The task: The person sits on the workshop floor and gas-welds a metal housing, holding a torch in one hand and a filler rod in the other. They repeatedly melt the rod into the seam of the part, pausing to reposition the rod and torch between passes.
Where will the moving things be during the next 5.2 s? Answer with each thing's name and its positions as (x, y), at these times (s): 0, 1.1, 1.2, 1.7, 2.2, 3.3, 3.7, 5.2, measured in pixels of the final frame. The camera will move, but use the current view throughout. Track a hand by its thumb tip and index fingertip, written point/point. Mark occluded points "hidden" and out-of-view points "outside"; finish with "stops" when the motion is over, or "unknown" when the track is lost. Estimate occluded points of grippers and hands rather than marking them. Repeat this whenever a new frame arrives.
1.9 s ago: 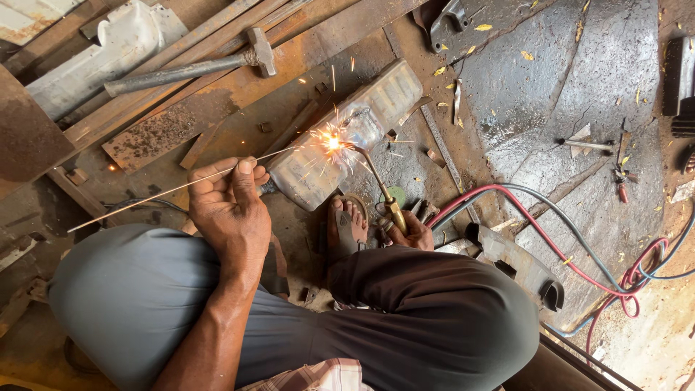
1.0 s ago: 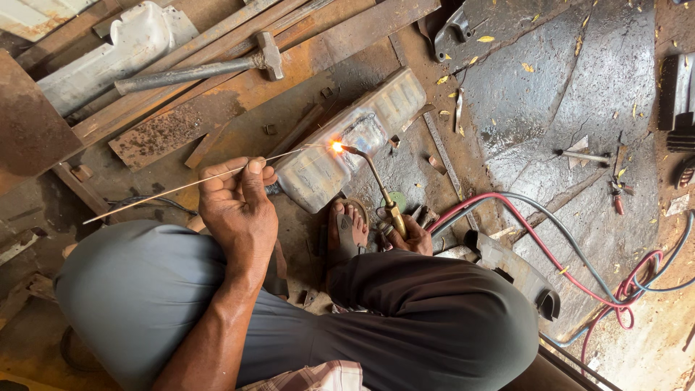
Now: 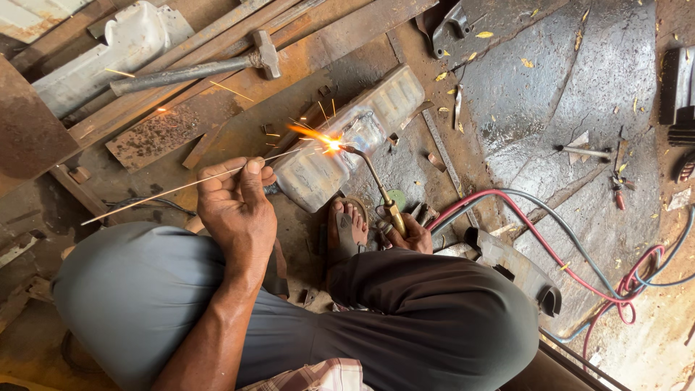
brass gas welding torch: (389, 203) (388, 202) (388, 201) (389, 201) (390, 201) (389, 200) (390, 200) (416, 173)
thin metal filler rod: (204, 179) (206, 179) (206, 179) (208, 178) (212, 178) (214, 178) (214, 177) (210, 200)
right hand: (382, 225)/(385, 219) (383, 225)/(385, 216) (383, 226)/(386, 220) (383, 225)/(387, 216) (384, 225)/(386, 218) (383, 224)/(386, 218) (384, 224)/(387, 216) (433, 205)/(435, 199)

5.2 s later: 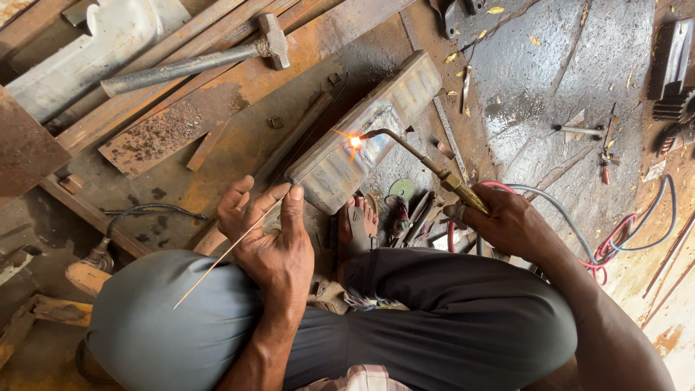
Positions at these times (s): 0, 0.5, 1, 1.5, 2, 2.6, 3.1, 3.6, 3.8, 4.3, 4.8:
brass gas welding torch: (445, 177) (444, 177) (442, 176) (442, 176) (442, 176) (443, 177) (441, 178) (434, 195) (429, 196) stops
right hand: (464, 212)/(463, 203) (462, 212)/(463, 204) (460, 212)/(462, 205) (456, 211)/(462, 206) (452, 209)/(461, 206) (454, 211)/(460, 204) (454, 213)/(459, 207) (440, 228)/(433, 221) (435, 231)/(428, 214) (433, 230)/(426, 217) (432, 229)/(425, 219)

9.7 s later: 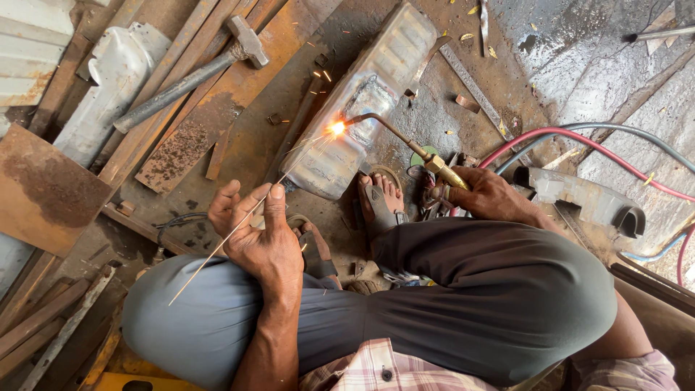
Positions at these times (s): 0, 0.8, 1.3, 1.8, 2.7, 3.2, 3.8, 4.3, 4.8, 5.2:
left hand: (282, 188)/(272, 190) (281, 189)/(273, 191) (282, 188)/(273, 190) (283, 188)/(273, 190) (289, 188)/(279, 190) stops

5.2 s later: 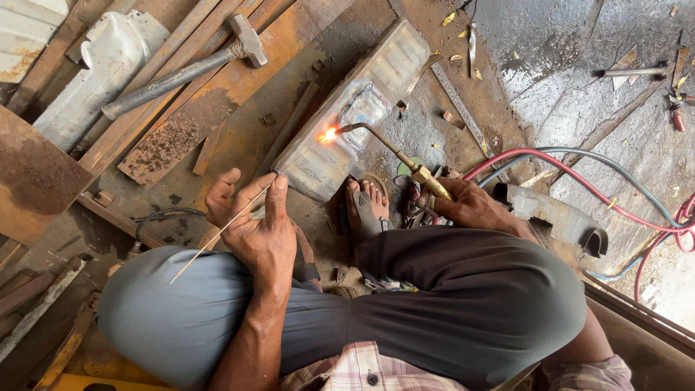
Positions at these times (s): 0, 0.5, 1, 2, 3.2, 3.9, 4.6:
brass gas welding torch: (417, 171) (418, 168) (418, 169) (446, 154) (416, 174) stops
left hand: (287, 182)/(274, 183) (289, 178)/(277, 178) (283, 179)/(274, 179) (266, 186)/(250, 186) (283, 190)/(271, 188) stops
right hand: (424, 202)/(423, 199) (424, 199)/(421, 191) (428, 202)/(421, 191) (445, 188)/(436, 180) (427, 206)/(420, 199) (423, 205)/(415, 199) (428, 210)/(417, 198)

